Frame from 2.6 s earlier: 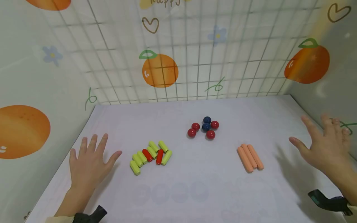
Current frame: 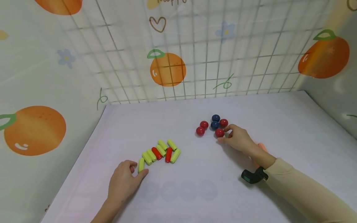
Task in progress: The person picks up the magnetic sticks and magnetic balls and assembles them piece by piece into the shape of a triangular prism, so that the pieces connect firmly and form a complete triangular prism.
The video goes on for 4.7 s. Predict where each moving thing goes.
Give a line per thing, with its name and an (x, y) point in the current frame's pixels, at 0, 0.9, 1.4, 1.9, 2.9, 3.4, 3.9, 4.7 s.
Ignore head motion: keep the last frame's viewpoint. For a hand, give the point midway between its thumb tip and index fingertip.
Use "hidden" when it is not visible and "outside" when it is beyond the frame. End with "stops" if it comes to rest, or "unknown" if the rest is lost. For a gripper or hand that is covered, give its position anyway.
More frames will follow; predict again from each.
yellow-green magnetic stick: (141, 165) (155, 180) (177, 177) (184, 177) (188, 175) (195, 182) (196, 183) (194, 177)
red magnetic ball: (219, 133) (219, 133) (210, 156) (202, 167) (199, 168) (197, 167) (187, 172) (181, 175)
left hand: (141, 169) (153, 184) (174, 182) (181, 181) (184, 180) (190, 184) (191, 173) (182, 176)
right hand: (220, 135) (218, 135) (208, 158) (200, 170) (198, 170) (200, 171) (195, 172) (224, 123)

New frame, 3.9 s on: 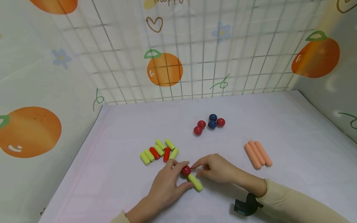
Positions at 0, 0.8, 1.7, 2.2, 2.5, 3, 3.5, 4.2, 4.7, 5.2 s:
yellow-green magnetic stick: (195, 182) (193, 176) (193, 173) (194, 172) (193, 171) (194, 171) (195, 172) stops
red magnetic ball: (221, 123) (221, 123) (221, 124) (214, 150) (208, 163) (206, 167) (208, 168) stops
yellow-green magnetic stick: (144, 159) (144, 159) (144, 159) (144, 159) (144, 159) (144, 159) (144, 159) (142, 155) (140, 152) (137, 154)
left hand: (190, 172) (180, 175) (180, 175) (181, 174) (181, 174) (181, 174) (170, 170) (142, 160) (137, 155) (137, 157)
right hand: (193, 171) (222, 122) (219, 126) (212, 152) (205, 166) (203, 170) (205, 172) stops

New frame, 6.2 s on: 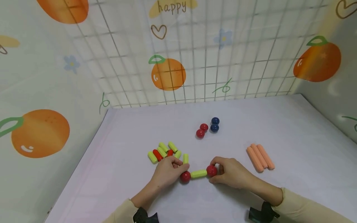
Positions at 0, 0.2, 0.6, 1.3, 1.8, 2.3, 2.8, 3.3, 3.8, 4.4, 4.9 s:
yellow-green magnetic stick: (186, 160) (185, 160) (186, 163) (191, 165) stops
blue magnetic ball: (214, 128) (214, 128) (214, 128) (214, 128) (214, 128) (214, 128) (214, 128) (213, 128) (212, 140) (202, 155) (200, 156)
left hand: (185, 166) (185, 166) (187, 171) (186, 176) (185, 176) (185, 179) (184, 179) (184, 178) (184, 177) (184, 176) (185, 174)

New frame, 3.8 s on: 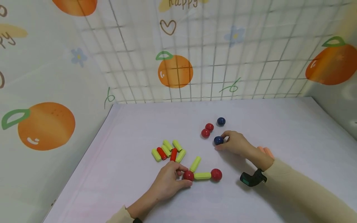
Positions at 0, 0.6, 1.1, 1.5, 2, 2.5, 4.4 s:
yellow-green magnetic stick: (202, 176) (202, 175) (203, 174) (203, 173) (202, 175) (203, 176) (223, 177)
red magnetic ball: (189, 176) (189, 175) (189, 173) (189, 173) (188, 174) (189, 174) (220, 191)
red magnetic ball: (216, 175) (217, 175) (217, 174) (216, 173) (216, 176) (217, 177) (225, 164)
yellow-green magnetic stick: (195, 164) (196, 164) (196, 164) (196, 163) (197, 163) (197, 164) (208, 180)
blue magnetic ball: (219, 141) (208, 156) (206, 157) (206, 156) (206, 155) (206, 155) (198, 169)
left hand: (189, 177) (189, 176) (190, 175) (189, 174) (189, 174) (190, 175) (197, 186)
right hand: (216, 144) (205, 159) (204, 159) (203, 159) (202, 158) (204, 158) (227, 163)

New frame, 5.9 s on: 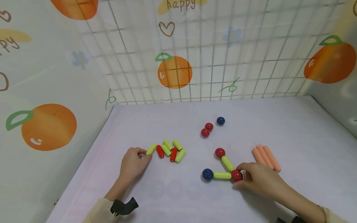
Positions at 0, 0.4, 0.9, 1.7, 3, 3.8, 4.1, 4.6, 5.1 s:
yellow-green magnetic stick: (228, 164) (221, 163) (217, 162) stops
red magnetic ball: (237, 176) (231, 174) (228, 172) stops
red magnetic ball: (220, 153) (211, 153) (208, 152) (208, 152) (204, 155) (206, 151) stops
yellow-green magnetic stick: (222, 176) (217, 176) (214, 175) (214, 175) (213, 177) (212, 173) stops
blue magnetic ball: (208, 175) (203, 178) (200, 177) (200, 178) (199, 181) (198, 174) stops
yellow-green magnetic stick: (151, 149) (183, 157) (202, 158) (202, 163) (203, 166) (203, 163) stops
left hand: (149, 155) (179, 161) (197, 162) (200, 161) (201, 170) (197, 175) (181, 164) (168, 158) (171, 155)
right hand: (232, 179) (226, 176) (223, 174) stops

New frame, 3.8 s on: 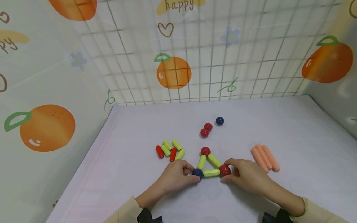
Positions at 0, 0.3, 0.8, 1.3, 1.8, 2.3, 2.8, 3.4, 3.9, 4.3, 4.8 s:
yellow-green magnetic stick: (214, 160) (214, 161) (214, 161) (214, 161) (214, 160) (214, 160) (214, 160) (211, 158) (210, 159) (206, 153) (206, 154)
red magnetic ball: (225, 170) (225, 171) (225, 171) (225, 171) (225, 170) (225, 170) (225, 170) (224, 161) (223, 158) (214, 146) (214, 146)
red magnetic ball: (205, 151) (206, 152) (206, 151) (205, 152) (206, 152) (205, 151) (205, 152) (198, 155) (197, 158) (197, 161) (198, 162)
yellow-green magnetic stick: (211, 173) (211, 173) (211, 172) (211, 173) (211, 173) (211, 173) (212, 173) (218, 168) (220, 165) (217, 157) (218, 156)
blue magnetic ball: (197, 174) (198, 174) (198, 174) (198, 175) (198, 174) (198, 175) (200, 178) (208, 180) (213, 182) (223, 169) (224, 168)
yellow-green magnetic stick: (202, 162) (202, 162) (202, 162) (202, 162) (202, 162) (202, 162) (203, 161) (202, 166) (204, 169) (210, 165) (212, 165)
red magnetic stick: (173, 154) (173, 154) (173, 152) (172, 152) (184, 155) (195, 163) (200, 169) (211, 172) (216, 173) (225, 160) (227, 162)
left hand: (196, 175) (181, 164) (167, 158) (170, 155) (182, 160) (195, 168) (199, 172) (196, 159) (196, 158) (196, 164) (198, 165)

